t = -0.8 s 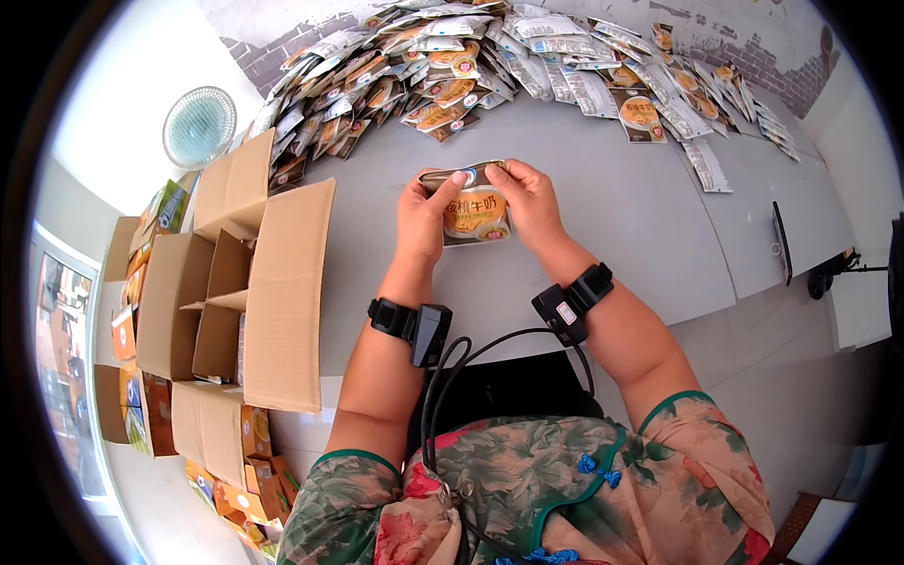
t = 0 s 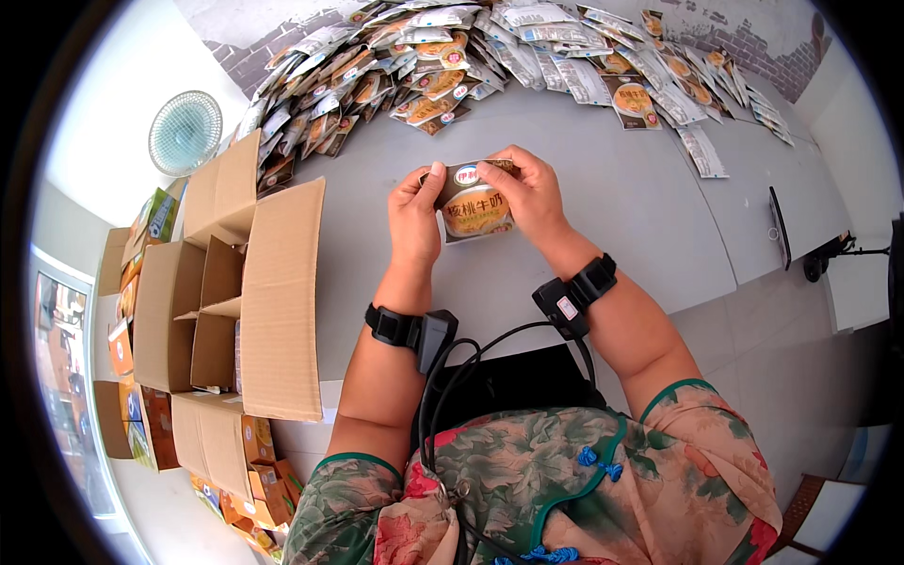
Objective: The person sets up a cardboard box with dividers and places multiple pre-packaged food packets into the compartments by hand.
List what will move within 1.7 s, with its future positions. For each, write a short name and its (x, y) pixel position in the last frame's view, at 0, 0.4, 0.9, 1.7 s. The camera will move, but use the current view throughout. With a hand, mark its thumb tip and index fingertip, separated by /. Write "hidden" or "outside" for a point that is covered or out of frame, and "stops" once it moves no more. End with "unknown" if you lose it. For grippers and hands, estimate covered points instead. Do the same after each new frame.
brown walnut milk packet: (475, 202) (474, 199) (499, 173) (491, 177)
left hand: (437, 163)/(452, 175) (423, 159)/(447, 170) (463, 174)/(479, 180) (475, 181)/(473, 181)
right hand: (482, 167)/(487, 174) (502, 151)/(490, 166) (547, 132)/(527, 132) (539, 136)/(522, 137)

